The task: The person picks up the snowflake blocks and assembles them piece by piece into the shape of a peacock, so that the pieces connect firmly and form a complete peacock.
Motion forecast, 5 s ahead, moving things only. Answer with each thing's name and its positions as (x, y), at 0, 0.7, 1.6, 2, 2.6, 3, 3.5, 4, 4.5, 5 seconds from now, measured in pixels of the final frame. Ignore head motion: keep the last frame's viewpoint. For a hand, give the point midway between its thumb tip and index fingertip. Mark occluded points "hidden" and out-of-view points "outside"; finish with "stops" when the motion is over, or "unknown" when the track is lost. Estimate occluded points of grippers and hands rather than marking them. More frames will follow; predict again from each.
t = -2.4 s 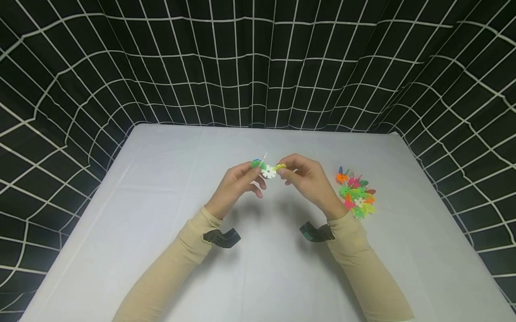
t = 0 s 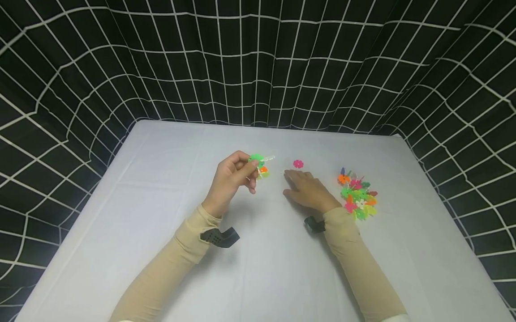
large multicolored snowflake block assembly: (357, 195) (357, 195) (357, 195) (357, 195) (357, 195) (355, 195) (352, 193) (345, 178) (343, 175) (342, 171)
yellow snowflake block: (264, 174) (266, 170) (266, 157) hidden hidden hidden hidden hidden hidden hidden
white snowflake block: hidden (280, 191) (270, 171) (271, 172) (267, 174) stops
right hand: (290, 183) (285, 191) (276, 176) (277, 177) (311, 162) (355, 178) (350, 181) (345, 175) (349, 177) (350, 179)

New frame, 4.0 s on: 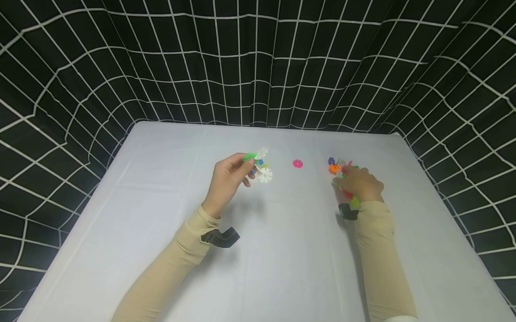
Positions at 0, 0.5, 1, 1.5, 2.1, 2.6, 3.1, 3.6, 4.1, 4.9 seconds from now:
large multicolored snowflake block assembly: (344, 177) (342, 174) (342, 170) (342, 158) (310, 141) (287, 155) (282, 158) (279, 155) (309, 140) (341, 146)
small green and white snowflake block cluster: (258, 158) (257, 158) (257, 158) (259, 160) (261, 162) (265, 164) (265, 165) (263, 164) (295, 144) hidden
white snowflake block: (265, 175) (264, 175) (264, 175) (263, 178) (263, 182) (266, 185) (266, 187) (266, 187) (302, 154) hidden
right hand: (345, 174) (349, 176) (350, 178) (346, 154) (316, 144) (295, 162) (294, 168) (288, 165) (315, 141) (352, 146)

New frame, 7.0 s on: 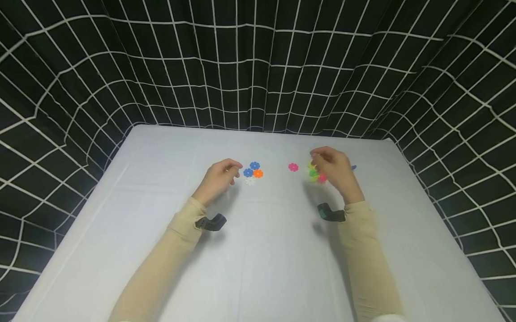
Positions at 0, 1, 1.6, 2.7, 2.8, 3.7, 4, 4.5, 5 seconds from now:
white snowflake block: (249, 182) (250, 182) (243, 185) (246, 164) (247, 164) (242, 157) stops
orange snowflake block: (258, 174) (260, 177) (261, 174) (255, 165) (256, 164) (253, 153) (251, 150) (246, 147) (247, 147)
blue snowflake block: (248, 173) (248, 173) (248, 173) (248, 173) (248, 173) (248, 173) (249, 174) (251, 166) (251, 159)
left hand: (244, 168) (255, 183) (250, 186) (251, 170) (253, 171) (248, 165) (246, 161) (242, 155) (245, 158)
right hand: (318, 154) (267, 178) (268, 176) (264, 169) (265, 168) (257, 173) (253, 175) (257, 170) (260, 167)

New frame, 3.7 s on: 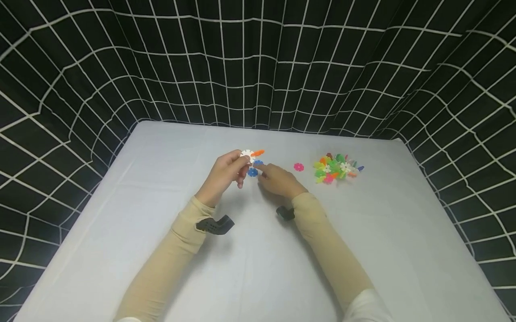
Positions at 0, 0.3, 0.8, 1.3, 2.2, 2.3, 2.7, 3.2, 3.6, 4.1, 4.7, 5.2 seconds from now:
orange snowflake block: (258, 154) (256, 151) (251, 147) (252, 147) (256, 150) (257, 150) (257, 150) (255, 149) (252, 149) (250, 145) (250, 146) (256, 152)
blue snowflake block: (253, 172) (253, 174) (255, 167) (256, 161) (254, 164) (253, 164) (255, 163) (252, 162) (249, 161) (247, 160) (248, 161) (253, 166)
pink snowflake block: (298, 167) (298, 167) (298, 167) (298, 167) (298, 167) (298, 167) (298, 167) (294, 168) (284, 181) (278, 187) (265, 166) (266, 165)
left hand: (253, 164) (250, 160) (246, 154) (249, 158) (252, 162) (252, 162) (253, 161) (251, 160) (249, 159) (250, 154) (252, 154) (257, 157)
right hand: (261, 172) (258, 174) (262, 170) (265, 168) (261, 171) (264, 171) (292, 177) (295, 174) (288, 179) (284, 189) (267, 170) (267, 171)

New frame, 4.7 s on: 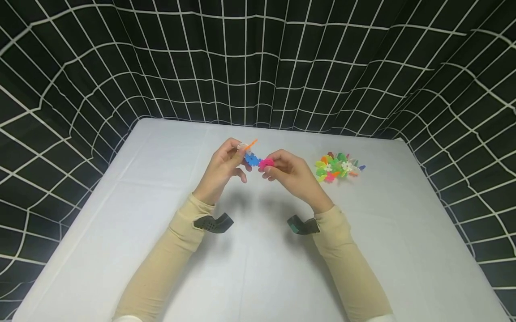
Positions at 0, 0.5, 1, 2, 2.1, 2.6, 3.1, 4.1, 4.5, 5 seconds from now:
blue snowflake block: (259, 163) hidden hidden hidden hidden (268, 179) (267, 161) (263, 162) stops
pink snowflake block: (267, 164) (268, 163) (268, 165) (256, 159) (256, 159) (253, 157) (253, 151) (262, 152) (261, 153) (257, 155)
right hand: (269, 168) (268, 169) (268, 164) (263, 163) (264, 163) (272, 181) (265, 166) (266, 166) (265, 168) (319, 149)

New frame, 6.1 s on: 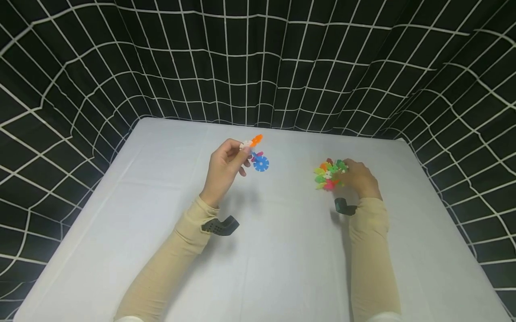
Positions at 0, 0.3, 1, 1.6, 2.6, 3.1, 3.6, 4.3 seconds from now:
large multicolored snowflake block assembly: (332, 174) (331, 178) (324, 151) (281, 154) (273, 165) (273, 168) (273, 166) (275, 162)
white snowflake block: (246, 146) (246, 145) (242, 143) (253, 149) (255, 156) (258, 158) (259, 157) (266, 151)
orange snowflake block: (256, 140) (256, 140) (253, 138) (266, 146) (269, 158) (270, 160) (271, 159) hidden
blue snowflake block: (261, 164) (261, 164) (257, 162) (262, 173) (255, 178) (256, 177) (259, 178) (264, 164)
left hand: (254, 150) (254, 149) (251, 148) (262, 152) (264, 157) (266, 158) (266, 157) (252, 150)
right hand: (345, 170) (343, 173) (326, 152) (297, 151) (292, 162) (292, 159) stops

